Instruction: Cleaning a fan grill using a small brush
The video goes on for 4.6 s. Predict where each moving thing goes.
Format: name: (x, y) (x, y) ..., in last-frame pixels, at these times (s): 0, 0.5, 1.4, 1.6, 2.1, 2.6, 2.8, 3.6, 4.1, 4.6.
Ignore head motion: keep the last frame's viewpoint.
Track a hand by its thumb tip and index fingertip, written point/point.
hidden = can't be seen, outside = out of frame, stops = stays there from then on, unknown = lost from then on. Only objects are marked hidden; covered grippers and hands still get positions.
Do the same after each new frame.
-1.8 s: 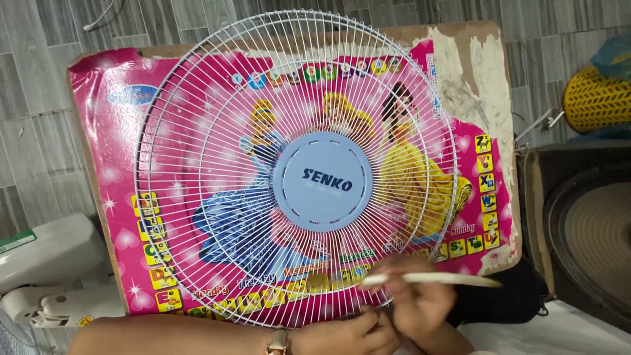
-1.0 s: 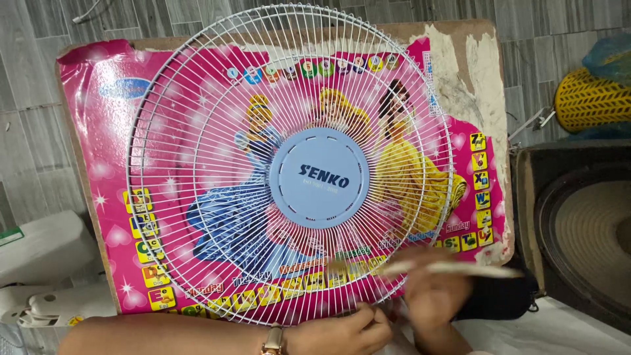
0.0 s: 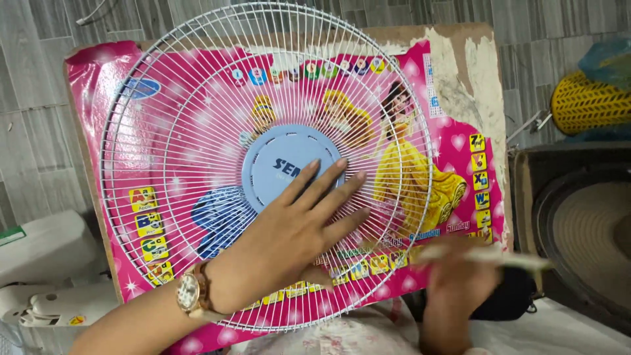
small white-handled brush: (456, 254) (438, 256) (421, 252) (441, 241) (462, 222) (405, 260) (430, 237) (441, 222) (399, 257) (468, 218)
left hand: (335, 289)/(366, 208) (337, 224)/(349, 204) (318, 203)/(306, 195) (318, 202)/(306, 194) (316, 202)/(306, 194) (318, 202)/(307, 193) (317, 201)/(306, 193) (316, 199)/(303, 194) stops
right hand: (445, 257)/(443, 255) (455, 248)/(441, 252) (426, 237)/(433, 237) (428, 246)/(431, 237) (462, 227)/(460, 222) (419, 255)/(413, 272) (427, 243)/(417, 249) (440, 240)/(441, 240) (412, 253)/(409, 242) (475, 219)/(456, 220)

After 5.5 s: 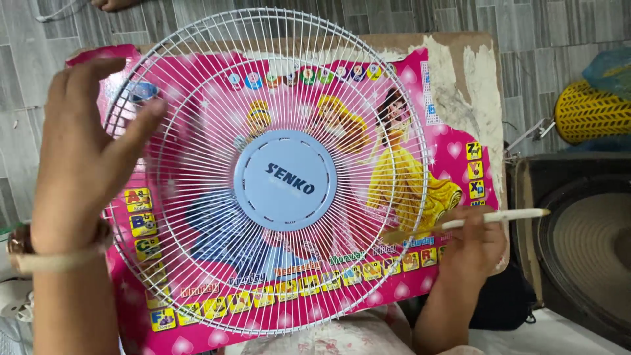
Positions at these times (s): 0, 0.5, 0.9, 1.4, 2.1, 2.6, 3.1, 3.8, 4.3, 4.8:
wire fan grill with blue hub: (285, 179) (277, 192) (301, 192) (308, 188) (309, 189) (309, 190) (307, 190) stops
small white-handled brush: (465, 222) (405, 280) (432, 260) (389, 279) (400, 269) (413, 257) (428, 233) (398, 284) (454, 253) (418, 269)
left hand: (168, 112)/(128, 69) (222, 67)/(198, 36) (291, 157)/(277, 138) (315, 255)/(306, 244) (313, 251)/(303, 243) (314, 247)/(306, 240) (314, 246)/(306, 240) (313, 245)/(300, 241) stops
right hand: (464, 223)/(456, 222) (406, 273)/(395, 273) (426, 258)/(443, 244) (398, 269)/(407, 262) (411, 254)/(418, 251) (414, 251)/(420, 251) (418, 231)/(425, 231) (398, 277)/(412, 269) (450, 253)/(460, 252) (433, 263)/(434, 256)

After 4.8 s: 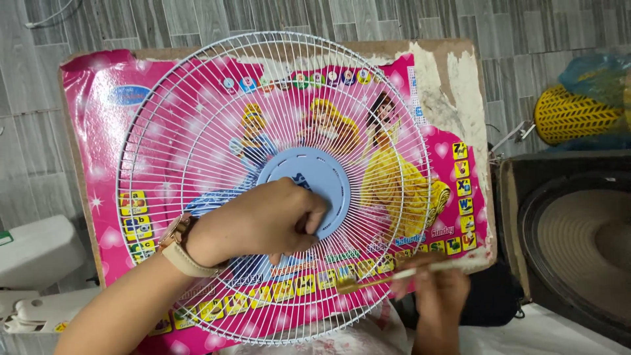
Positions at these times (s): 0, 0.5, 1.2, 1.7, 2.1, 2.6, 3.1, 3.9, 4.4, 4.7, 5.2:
wire fan grill with blue hub: (303, 195) (303, 198) (304, 195) (303, 199) (304, 198) (305, 197) (309, 199) (305, 194) (299, 183) stops
small white-handled brush: (412, 272) (454, 249) (413, 269) (472, 218) (408, 269) (471, 214) (432, 241) (477, 212) (474, 295) (460, 247) (468, 236)
left hand: (308, 249)/(298, 244) (309, 251)/(303, 246) (309, 248)/(299, 245) (312, 254)/(300, 249) (307, 252)/(308, 247) (312, 253)/(302, 249) (313, 253)/(307, 247) (307, 206)/(262, 141) (312, 188)/(286, 112) (325, 201)/(325, 171) (316, 225)/(303, 218)
right hand: (427, 266)/(428, 259) (452, 251)/(445, 249) (438, 255)/(430, 254) (480, 219)/(465, 224) (423, 253)/(411, 258) (475, 215)/(459, 217) (438, 236)/(435, 232) (475, 219)/(470, 197) (472, 286)/(457, 247) (490, 248)/(486, 243) (487, 231)/(477, 234)

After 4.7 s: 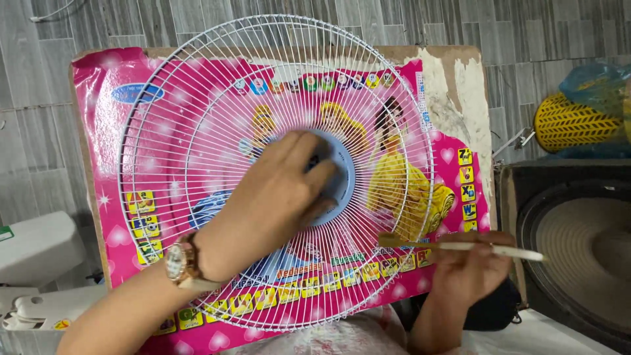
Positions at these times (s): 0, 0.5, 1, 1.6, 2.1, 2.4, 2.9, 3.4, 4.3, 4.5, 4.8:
wire fan grill with blue hub: (307, 177) (307, 179) (306, 175) (306, 175) (305, 177) (306, 178) (294, 176) (307, 168) (310, 168) stops
small white-handled brush: (461, 247) (469, 236) (413, 270) (412, 260) (442, 227) (422, 243) (445, 262) (456, 254) (457, 255) (419, 281) (419, 284)
left hand: (331, 196)/(332, 166) (320, 220)/(308, 213) (320, 217)/(308, 207) (321, 217)/(307, 205) (321, 218)/(305, 208) (320, 216)/(306, 206) (315, 345)/(315, 288) (353, 319)/(331, 274) (345, 312)/(331, 285) (349, 315)/(331, 280) (352, 317)/(332, 276)
right hand: (490, 248)/(486, 243) (488, 232)/(478, 234) (474, 252)/(429, 272) (448, 246)/(441, 242) (449, 223)/(442, 221) (426, 242)/(421, 246) (468, 260)/(455, 256) (467, 254)/(456, 253) (458, 263)/(450, 261) (426, 280)/(433, 270) (433, 275)/(423, 278)

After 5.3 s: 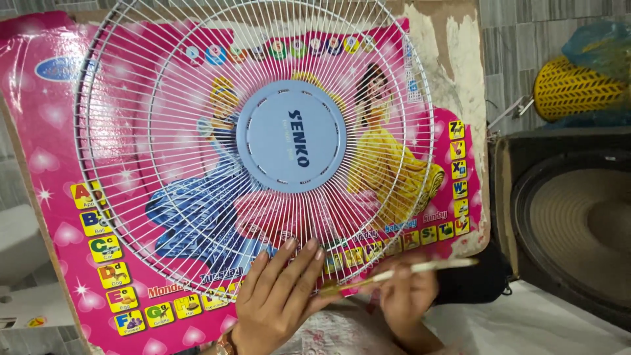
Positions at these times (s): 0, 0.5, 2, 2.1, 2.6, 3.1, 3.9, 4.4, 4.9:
small white-handled brush: (399, 273) (439, 253) (428, 259) (414, 268) (405, 261) (414, 244) (433, 241) (441, 246) (406, 277)
left hand: (344, 293)/(321, 253) (342, 296)/(320, 255) (341, 298)/(319, 255) (341, 298)/(320, 256) (336, 295)/(314, 264) (332, 290)/(312, 264) (307, 284)/(310, 263) (307, 284)/(310, 262) (312, 286)/(313, 261)
right hand: (419, 262)/(412, 265) (431, 246)/(425, 244) (432, 253)/(425, 254) (420, 250)/(404, 255) (417, 252)/(407, 256) (419, 239)/(417, 235) (437, 243)/(418, 242) (441, 249)/(431, 248) (419, 268)/(410, 267)

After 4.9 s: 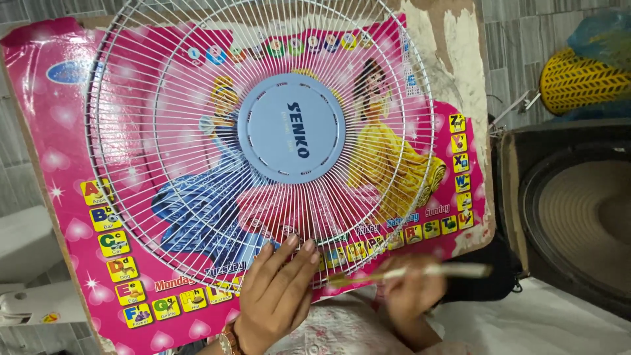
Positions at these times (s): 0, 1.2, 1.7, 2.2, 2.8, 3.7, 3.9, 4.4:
wire fan grill with blue hub: (291, 128) (268, 138) (260, 142) stops
small white-handled brush: (409, 271) (459, 251) (451, 229) (432, 245) (437, 225) (450, 210) (422, 231) (403, 242)
left hand: (315, 280)/(316, 256) (305, 299)/(313, 265) (331, 288)/(311, 258) stops
right hand: (422, 262)/(413, 262) (475, 250)/(462, 243) (448, 227)/(438, 235) (435, 233)/(427, 237) (444, 219)/(430, 227) (448, 211)/(430, 219) (427, 221)/(418, 222) (419, 231)/(404, 231)

